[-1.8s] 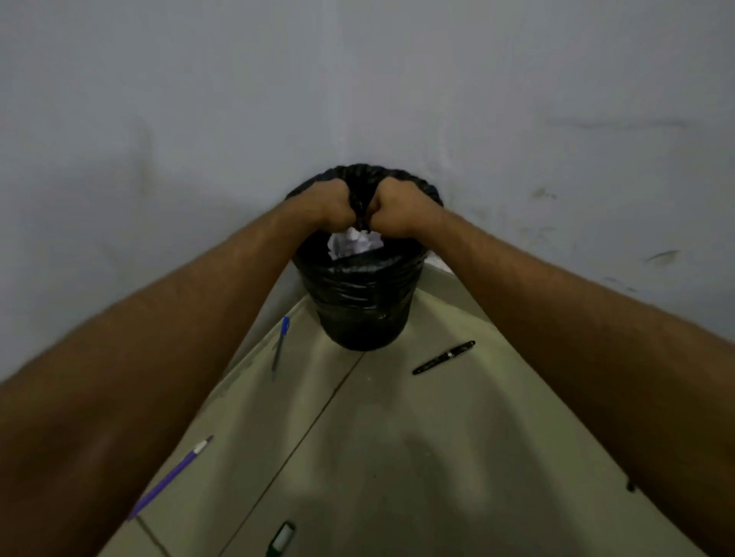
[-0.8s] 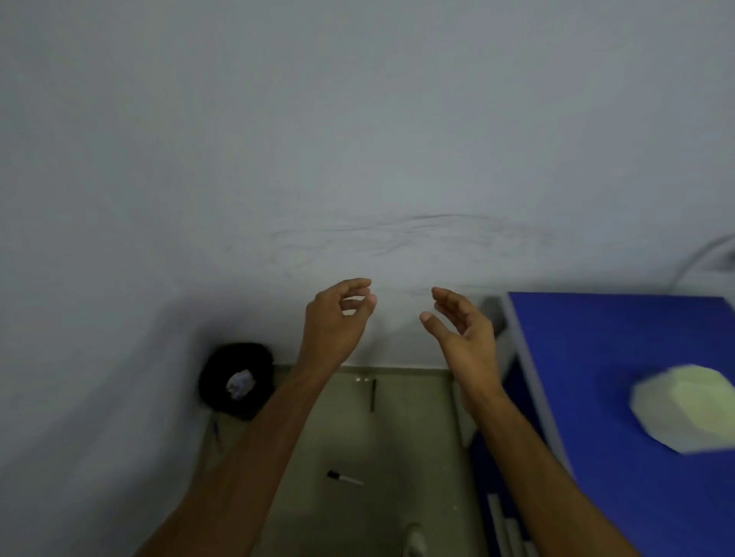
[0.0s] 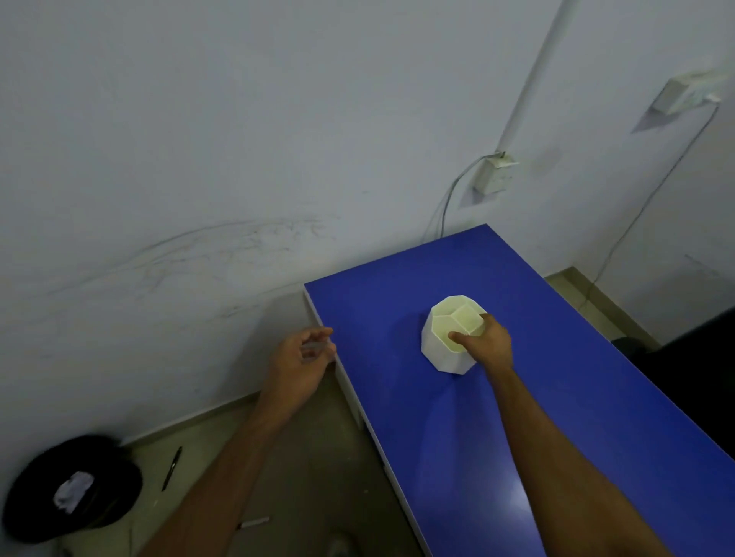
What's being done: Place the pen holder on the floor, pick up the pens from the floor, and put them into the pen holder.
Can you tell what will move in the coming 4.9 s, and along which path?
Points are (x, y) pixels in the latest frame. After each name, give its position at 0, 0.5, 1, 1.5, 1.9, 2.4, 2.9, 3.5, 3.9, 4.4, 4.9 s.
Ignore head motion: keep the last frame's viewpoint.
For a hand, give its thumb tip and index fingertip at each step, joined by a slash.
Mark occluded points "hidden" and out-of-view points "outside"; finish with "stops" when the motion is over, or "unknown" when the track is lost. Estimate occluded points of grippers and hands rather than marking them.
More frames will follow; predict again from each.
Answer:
cream octagonal pen holder: (452, 334) (156, 402) outside (132, 554) outside (136, 554) stops
left hand: (334, 346)/(331, 330) (64, 488)/(64, 476) outside outside outside outside outside outside outside outside outside
right hand: (446, 336)/(475, 319) (173, 419)/(194, 372) outside/(80, 522) (147, 556)/(136, 538) outside/(129, 530) outside outside outside outside outside/(109, 554) (125, 530)/(120, 531)

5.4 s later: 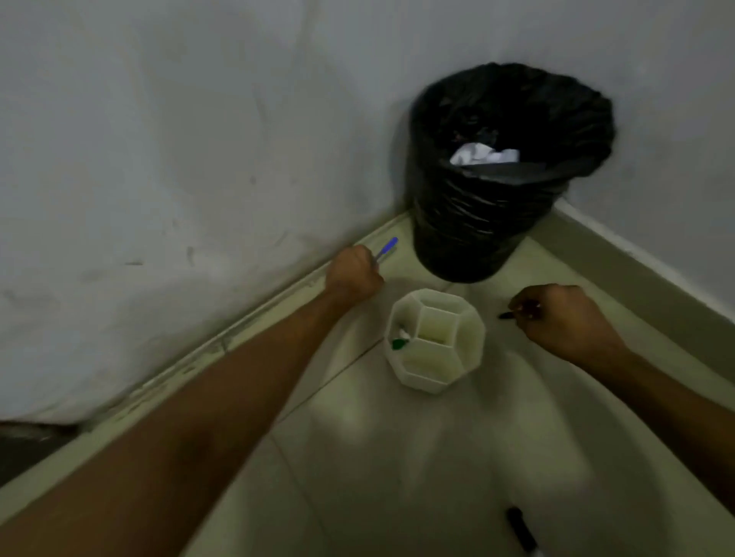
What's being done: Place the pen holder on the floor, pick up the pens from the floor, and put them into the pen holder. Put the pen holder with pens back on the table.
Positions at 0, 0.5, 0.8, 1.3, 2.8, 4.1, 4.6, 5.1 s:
cream octagonal pen holder: (434, 340) (434, 340) (434, 340) (434, 340) (434, 340) (434, 340) (430, 345) (600, 239)
white marker with green cap: (400, 343) (400, 343) (400, 343) (400, 343) (400, 343) (400, 343) (400, 343) (536, 178)
ballpoint pen with blue cap: (380, 255) (411, 256) (409, 216) (488, 266) (471, 329) (471, 329) (471, 329) outside
glossy black pen: (523, 312) (517, 318) (538, 279) (520, 302) hidden (453, 369) (453, 369) (668, 318)
slim black capped pen: outside outside outside outside (694, 421) (472, 303) (488, 306) outside
white marker with black cap: (532, 546) (532, 546) (532, 546) (532, 546) (591, 448) (439, 285) (439, 300) (664, 152)
left hand: (372, 273)/(367, 269) (402, 254)/(415, 254) (409, 220)/(430, 228) (489, 256)/(484, 243) (593, 450)/(612, 442) (444, 291)/(449, 272) (386, 284)/(395, 279) (387, 154)/(393, 175)
right hand: (521, 316)/(511, 308) (529, 325)/(530, 316) (557, 275)/(539, 271) (526, 307)/(518, 299) (679, 405)/(678, 408) (470, 305)/(461, 292) (450, 395)/(438, 346) (631, 367)/(653, 267)

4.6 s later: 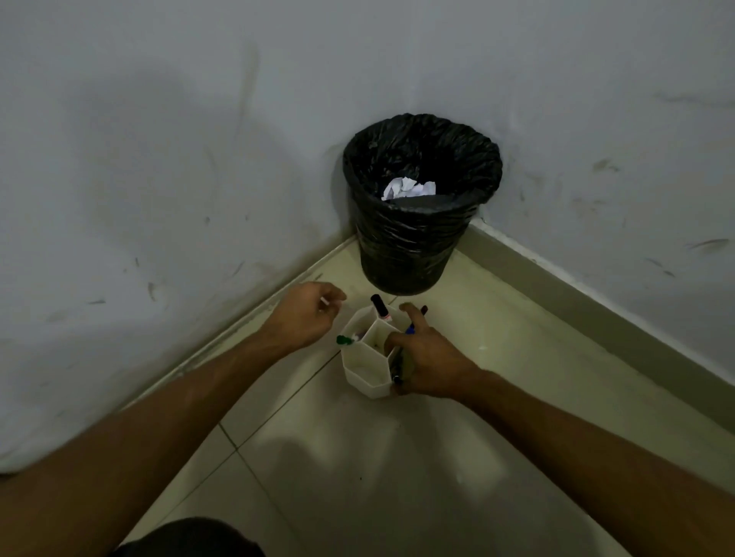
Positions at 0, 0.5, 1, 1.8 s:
cream octagonal pen holder: (379, 350) (491, 196) hidden hidden
white marker with green cap: (346, 340) (412, 219) hidden hidden
ballpoint pen with blue cap: (410, 330) (541, 250) hidden hidden
glossy black pen: (397, 370) (493, 303) hidden hidden
slim black capped pen: (423, 311) (558, 242) hidden hidden
white marker with black cap: (382, 310) (495, 196) hidden hidden
left hand: (336, 300)/(344, 295) (312, 206)/(319, 218) unknown
right hand: (397, 391)/(385, 350) (471, 335)/(489, 271) unknown

